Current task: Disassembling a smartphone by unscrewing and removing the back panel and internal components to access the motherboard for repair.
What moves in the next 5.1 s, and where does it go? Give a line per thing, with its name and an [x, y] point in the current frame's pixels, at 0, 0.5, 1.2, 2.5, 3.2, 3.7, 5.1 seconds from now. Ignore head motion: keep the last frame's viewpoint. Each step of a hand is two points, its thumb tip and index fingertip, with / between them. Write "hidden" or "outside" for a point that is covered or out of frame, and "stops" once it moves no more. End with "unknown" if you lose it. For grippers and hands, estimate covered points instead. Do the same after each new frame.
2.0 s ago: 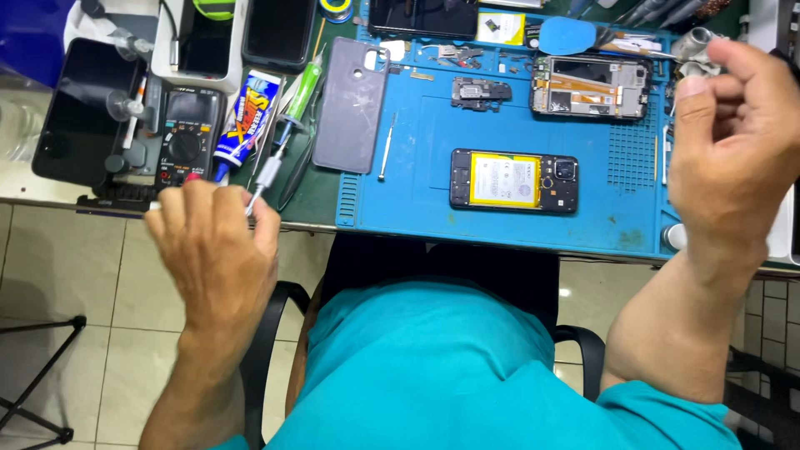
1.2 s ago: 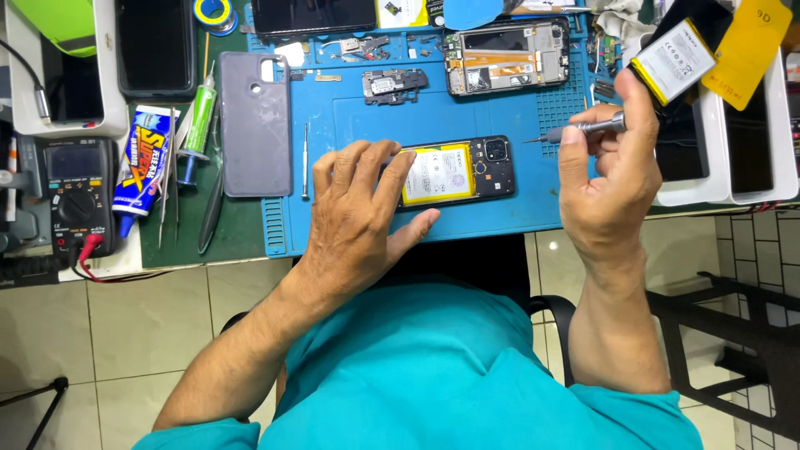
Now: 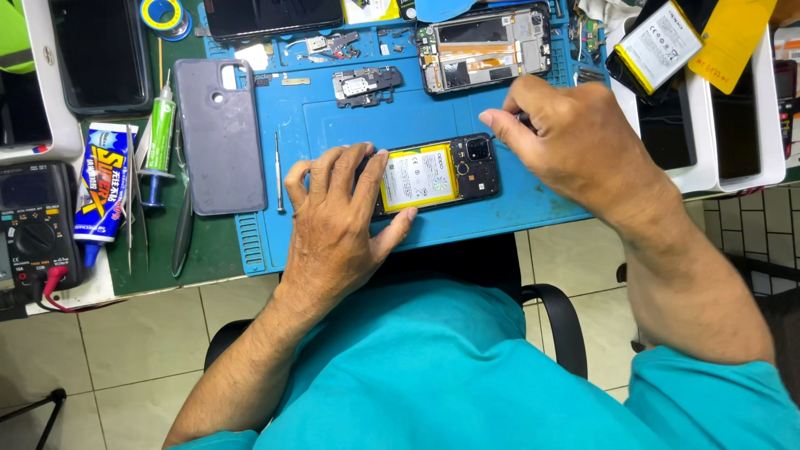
silver precision screwdriver with thick handle: [522, 120] [511, 125] [539, 112] [516, 123] [495, 118] [495, 121] [460, 110]
left hand: [410, 209]/[381, 156] [411, 212]/[380, 157] [439, 198]/[414, 152] [413, 156]/[411, 159] [407, 153]/[405, 156] [374, 149]/[369, 152] [295, 117]/[302, 120]
right hand: [486, 122]/[515, 120] [485, 147]/[495, 89] [519, 121]/[529, 107] [492, 124]/[504, 122] [476, 128]/[469, 93] [491, 136]/[478, 101] [436, 108]/[447, 102]

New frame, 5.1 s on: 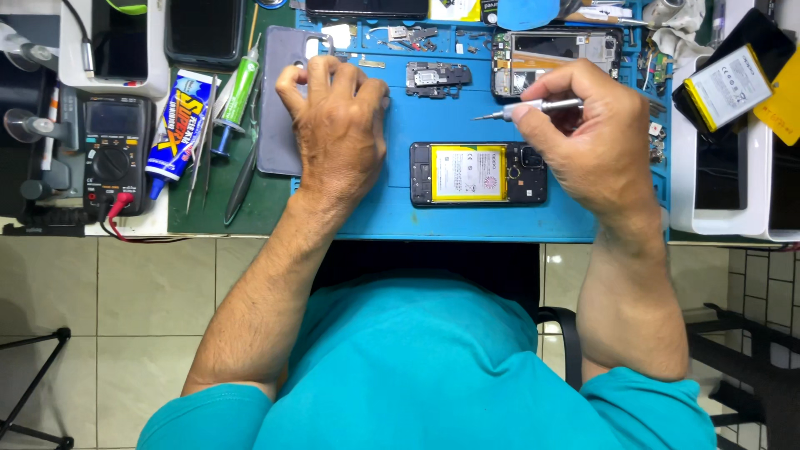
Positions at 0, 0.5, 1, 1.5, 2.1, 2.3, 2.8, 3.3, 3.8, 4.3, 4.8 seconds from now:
silver precision screwdriver with thick handle: [535, 109] [572, 138] hidden hidden [554, 131] [541, 125] [576, 143] [581, 144] [538, 157] [578, 171] [570, 171]
left hand: [372, 93]/[378, 98] [378, 91]/[374, 90] [381, 91]/[374, 94] [355, 91]/[374, 70] [403, 99]/[394, 89] [450, 137]/[436, 125] [453, 144]/[439, 135] [455, 146]/[444, 134] [450, 151]/[439, 160] [370, 94]/[370, 100] [390, 101]/[368, 124]
right hand: [513, 104]/[525, 100] [550, 132]/[562, 134] [515, 126]/[552, 135] [525, 126]/[539, 128] [539, 139]/[543, 124] [518, 130]/[528, 118] [557, 137]/[566, 134] [560, 136]/[571, 134] [524, 150]/[533, 146] [569, 158]/[577, 160] [558, 158]/[568, 161]

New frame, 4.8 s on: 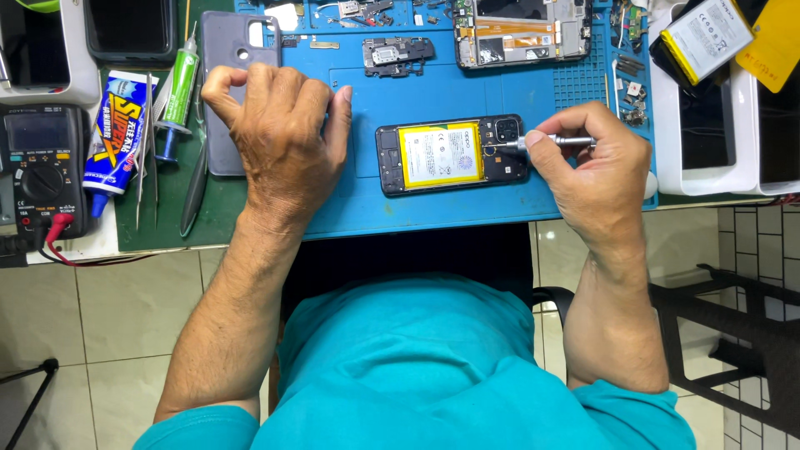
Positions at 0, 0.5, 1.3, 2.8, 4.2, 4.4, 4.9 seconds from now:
silver precision screwdriver with thick handle: [545, 143] [531, 139] [503, 132] [427, 90] [514, 170] [513, 171] [498, 169]
left hand: [344, 84]/[322, 111] [341, 86]/[323, 111] [343, 87]/[322, 113] [318, 87]/[321, 94] [351, 88]/[328, 122] [387, 119]/[362, 138] [425, 174]/[410, 164]
right hand: [532, 130]/[542, 132] [500, 132]/[495, 102] [509, 151]/[484, 98] [414, 86]/[417, 80] [504, 168]/[518, 167] [508, 177]/[511, 170] [504, 180]/[468, 132]

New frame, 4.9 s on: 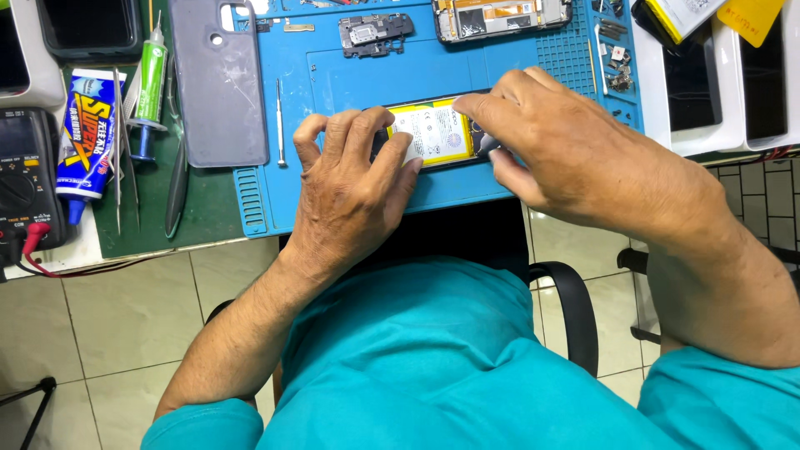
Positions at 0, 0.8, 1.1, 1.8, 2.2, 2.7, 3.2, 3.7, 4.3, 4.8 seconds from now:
silver precision screwdriver with thick handle: [489, 143] [504, 138] [508, 138] [456, 116] [506, 113] [550, 122] [563, 127] [566, 126] [567, 128] [560, 128]
gray phone back cover: [219, 82] [219, 82] [219, 82] [219, 82] [219, 82] [229, 81] [216, 89] [219, 89] [206, 92] [204, 88]
left hand: [414, 153]/[399, 144] [418, 154]/[395, 146] [418, 158]/[396, 148] [387, 130]/[383, 141] [311, 57]/[300, 78] [279, 92]/[256, 59] [262, 85]/[210, 69] [257, 74]/[204, 81] [249, 76]/[207, 90] [297, 83]/[255, 75]
right hand: [496, 153]/[456, 105] [489, 160]/[500, 124] [511, 144]/[503, 132] [439, 126]/[441, 111] [491, 115]/[499, 100] [533, 121]/[545, 106] [550, 122]/[558, 110] [552, 119]/[559, 109] [553, 121]/[561, 111] [542, 120]/[553, 116]

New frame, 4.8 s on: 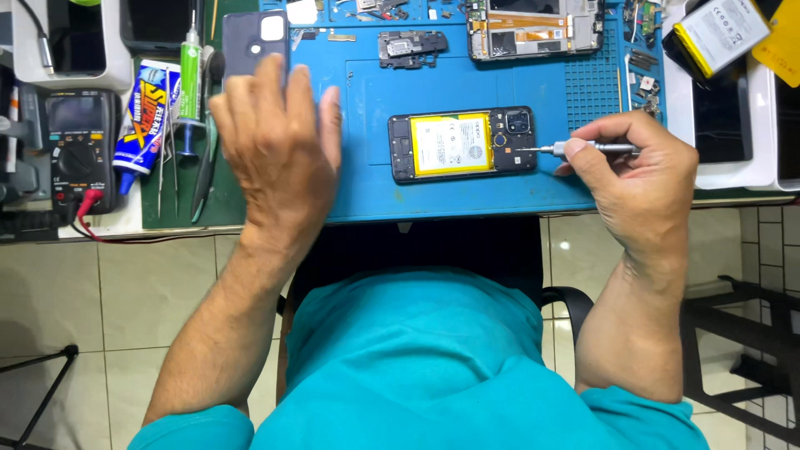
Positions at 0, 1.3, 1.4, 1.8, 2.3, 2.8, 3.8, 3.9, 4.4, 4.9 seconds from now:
silver precision screwdriver with thick handle: [582, 149] hidden hidden [512, 126] [521, 128] [516, 97] [559, 138] [559, 137] [529, 147] [570, 142]
left hand: [336, 87]/[301, 76] [449, 169]/[423, 117] [449, 170]/[423, 118] [448, 171]/[421, 119] [448, 173]/[422, 120] [403, 149]/[383, 124] [444, 165]/[426, 136] [445, 166]/[427, 134] [455, 148]/[450, 158] [347, 79]/[339, 88]
right hand: [565, 139]/[576, 137] [502, 122]/[540, 128] [500, 124]/[519, 125] [496, 146]/[502, 106] [502, 141]/[514, 110] [497, 102]/[499, 92] [547, 126]/[554, 128] [548, 124]/[555, 126] [514, 138]/[523, 137] [562, 126]/[568, 129]

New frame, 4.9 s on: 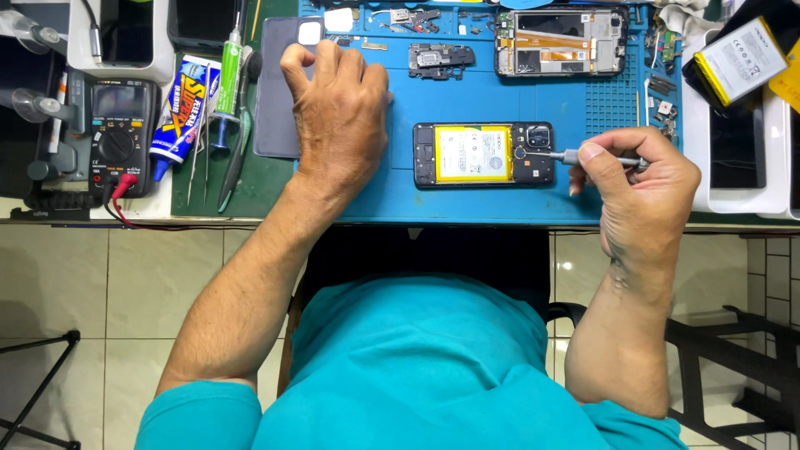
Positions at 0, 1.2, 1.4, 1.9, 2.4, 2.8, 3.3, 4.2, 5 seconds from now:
silver precision screwdriver with thick handle: [590, 159] [605, 174] [601, 172] [593, 165] [595, 167] [594, 166] [544, 142] [601, 146] [593, 142]
left hand: [378, 86]/[370, 94] [472, 172]/[455, 134] [472, 171]/[456, 136] [472, 172]/[457, 134] [471, 171]/[456, 135] [471, 173]/[457, 134] [479, 158]/[473, 141] [385, 68]/[370, 71] [469, 184]/[452, 121]
right hand: [583, 143]/[588, 146] [595, 156]/[606, 165] [556, 151]/[584, 161] [554, 170]/[587, 153] [571, 167]/[577, 160] [585, 176]/[585, 159] [531, 145]/[535, 135] [586, 139]/[595, 133] [584, 131]/[590, 134]

